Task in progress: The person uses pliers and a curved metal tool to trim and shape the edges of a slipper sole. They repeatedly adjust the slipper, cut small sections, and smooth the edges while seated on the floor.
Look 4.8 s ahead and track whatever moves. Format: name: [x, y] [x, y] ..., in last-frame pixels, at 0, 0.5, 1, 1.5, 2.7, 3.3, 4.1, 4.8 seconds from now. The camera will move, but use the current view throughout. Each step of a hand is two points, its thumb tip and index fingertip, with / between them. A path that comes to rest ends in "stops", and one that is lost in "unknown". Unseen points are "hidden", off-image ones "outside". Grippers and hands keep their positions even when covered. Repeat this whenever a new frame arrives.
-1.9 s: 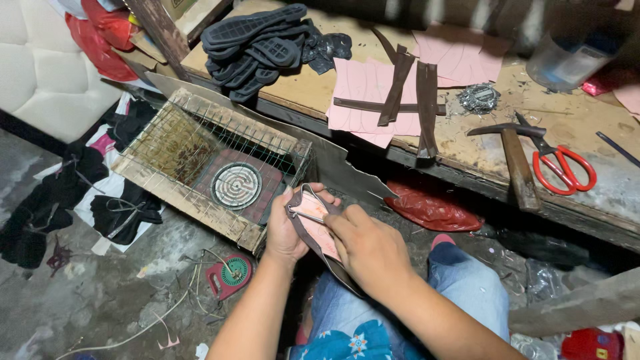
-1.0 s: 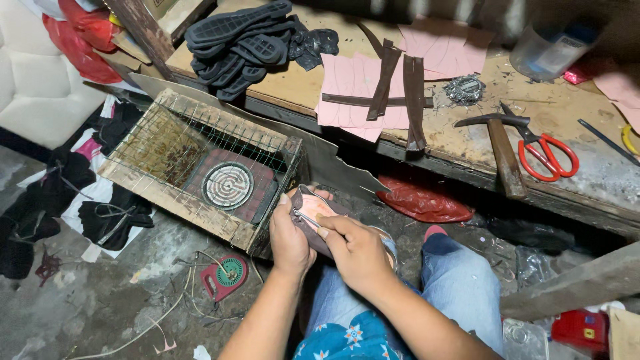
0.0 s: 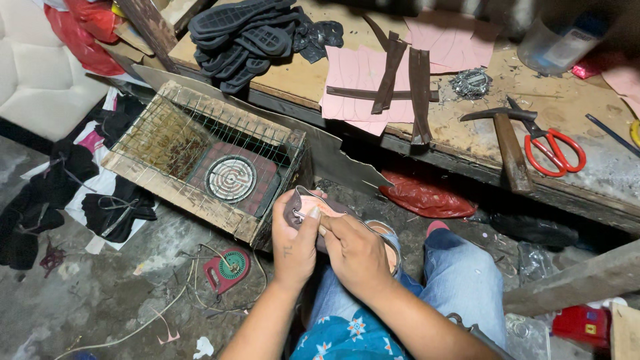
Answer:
brown slipper with pink insole on a last: [322, 216] [323, 213] [322, 214] [352, 228] [442, 251] [432, 256] [426, 267] [447, 267]
gray-handled pliers: [470, 332] [470, 332] [470, 332] [470, 332] [539, 333] [522, 291] [530, 300] [535, 304]
thin metal rod tool: [314, 222] [321, 220] [318, 223] [497, 130] [544, 142] stops
left hand: [316, 212]/[301, 191] [319, 210]/[307, 191] [317, 211]/[303, 193] [337, 200]/[320, 174] [486, 271]/[493, 242] [474, 263]/[486, 244] [477, 284]/[491, 252] [490, 267]/[497, 265]
right hand: [324, 231]/[319, 220] [328, 226]/[324, 217] [333, 228]/[324, 218] [504, 126]/[506, 115] [490, 328]/[495, 312] [484, 301]/[492, 288] [509, 325]/[517, 323] [488, 308]/[492, 284]

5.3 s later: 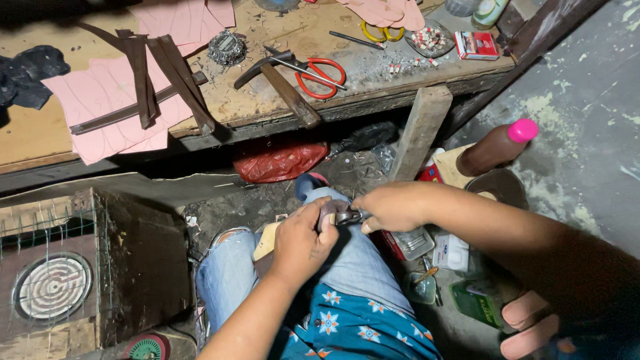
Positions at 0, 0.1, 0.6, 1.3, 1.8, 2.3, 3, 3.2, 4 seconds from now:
brown slipper with pink insole on a last: [298, 233] [297, 234] [301, 225] [301, 224] [301, 227] [298, 222] [300, 227] [299, 227] [298, 219]
gray-handled pliers: [352, 217] [353, 217] [340, 217] [343, 219] [342, 215] [339, 220] [339, 217] [338, 216] [336, 246]
left hand: [329, 218]/[330, 198] [331, 219]/[331, 198] [323, 209]/[332, 198] [324, 211]/[334, 199] [317, 214]/[320, 198] [319, 211]/[324, 197] [313, 219]/[314, 198] [314, 217]/[316, 197] [310, 207]/[314, 195]
right hand: [365, 234]/[357, 214] [365, 235]/[362, 218] [355, 230]/[360, 224] [352, 231]/[362, 221] [341, 234]/[346, 225] [337, 229]/[347, 220] [342, 240]/[343, 227] [342, 238]/[340, 227] [317, 249]/[324, 258]

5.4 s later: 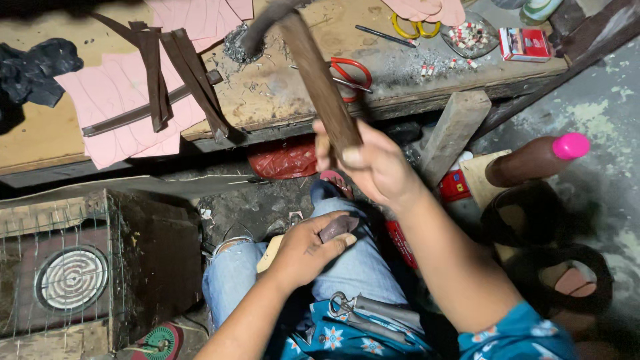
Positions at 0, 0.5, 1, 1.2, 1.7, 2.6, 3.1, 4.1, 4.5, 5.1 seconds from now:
brown slipper with pink insole on a last: [305, 243] [303, 251] [304, 253] [307, 255] [305, 253] [319, 239] [306, 253] [308, 250] [313, 250] [291, 267]
wooden-handled hammer with curved head: [316, 80] [399, 247] [411, 257] [411, 247] [389, 219] [390, 248] [394, 259] [410, 218] [408, 232] [420, 244]
left hand: [351, 242]/[352, 221] [353, 241]/[347, 221] [352, 244]/[347, 224] [352, 250]/[353, 228] [351, 244]/[348, 224] [332, 255]/[310, 211] [316, 266]/[318, 227] [320, 264]/[315, 224] [319, 265]/[315, 226] [318, 263]/[324, 237]
right hand: [350, 157]/[319, 127] [399, 251]/[391, 232] [390, 243]/[387, 238] [376, 236]/[379, 236] [359, 238]/[370, 226] [371, 263]/[375, 246] [392, 259]/[395, 247] [403, 242]/[407, 212] [402, 243]/[396, 211] [426, 272]/[429, 216]

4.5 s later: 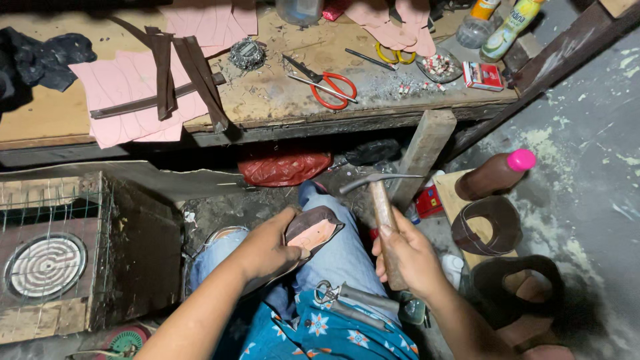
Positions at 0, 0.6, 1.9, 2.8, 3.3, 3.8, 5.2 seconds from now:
brown slipper with pink insole on a last: [298, 240] [276, 254] [186, 257] [194, 250] [182, 250] [185, 266] [189, 271]
gray-handled pliers: [352, 303] [352, 303] [352, 303] [352, 303] [339, 269] [216, 304] [232, 303]
wooden-handled hammer with curved head: [385, 222] [395, 221] [360, 93] [363, 102] stops
left hand: [303, 254]/[301, 219] [302, 251]/[309, 226] [136, 218]/[133, 207] [184, 231]/[161, 206] [153, 225]/[144, 212] [196, 262]/[189, 240] [203, 279]/[191, 257]
right hand: [380, 235]/[375, 209] [399, 252]/[403, 204] [367, 111]/[368, 87] [250, 218]/[240, 201] [350, 271]/[351, 247] [235, 309]/[206, 299] [258, 292]/[221, 305]

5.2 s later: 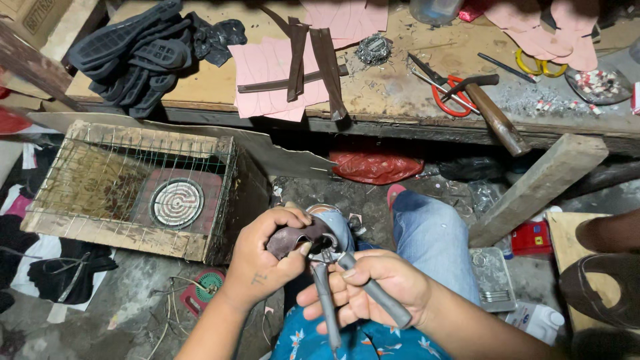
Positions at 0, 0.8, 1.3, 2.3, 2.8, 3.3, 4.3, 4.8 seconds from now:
brown slipper with pink insole on a last: [295, 238] [309, 228] [321, 253] [316, 217] [313, 202] [345, 212] [313, 203] [314, 205]
gray-handled pliers: [338, 277] [345, 266] [382, 297] [357, 252] [365, 255] [379, 220] [320, 199] [334, 233]
left hand: [304, 248]/[300, 226] [318, 240]/[318, 215] [335, 280]/[339, 248] [323, 224]/[322, 192] [316, 205]/[311, 173] [351, 226]/[353, 189] [301, 180]/[300, 159] [308, 187]/[316, 176]
right hand: [351, 276]/[314, 276] [342, 280]/[325, 280] [382, 299]/[342, 291] [351, 248]/[334, 247] [361, 254]/[338, 228] [388, 239]/[387, 208] [333, 206]/[337, 186] [328, 244]/[334, 235]

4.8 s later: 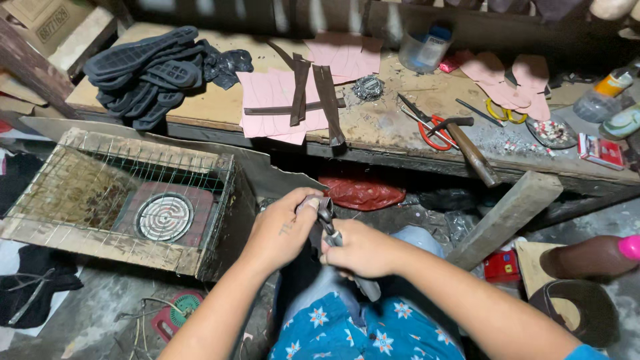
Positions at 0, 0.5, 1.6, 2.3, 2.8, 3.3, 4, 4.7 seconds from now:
brown slipper with pink insole on a last: [316, 220] [328, 222] [308, 227] [314, 226] [305, 229] [321, 238] [301, 237] [313, 236]
gray-handled pliers: [338, 245] [352, 242] [338, 268] [329, 244] [327, 271] [344, 259] [319, 280] [326, 259]
left hand: [312, 203]/[318, 194] [331, 219]/[331, 208] [305, 217]/[307, 208] [314, 219]/[314, 207] [303, 225]/[302, 208] [322, 238]/[318, 222] [296, 230]/[295, 217] [312, 238]/[304, 228]
right hand: [326, 260]/[330, 251] [355, 257]/[352, 238] [330, 280]/[319, 272] [326, 254]/[332, 240] [323, 286]/[315, 284] [344, 272]/[343, 265] [315, 291]/[294, 288] [316, 262]/[323, 248]

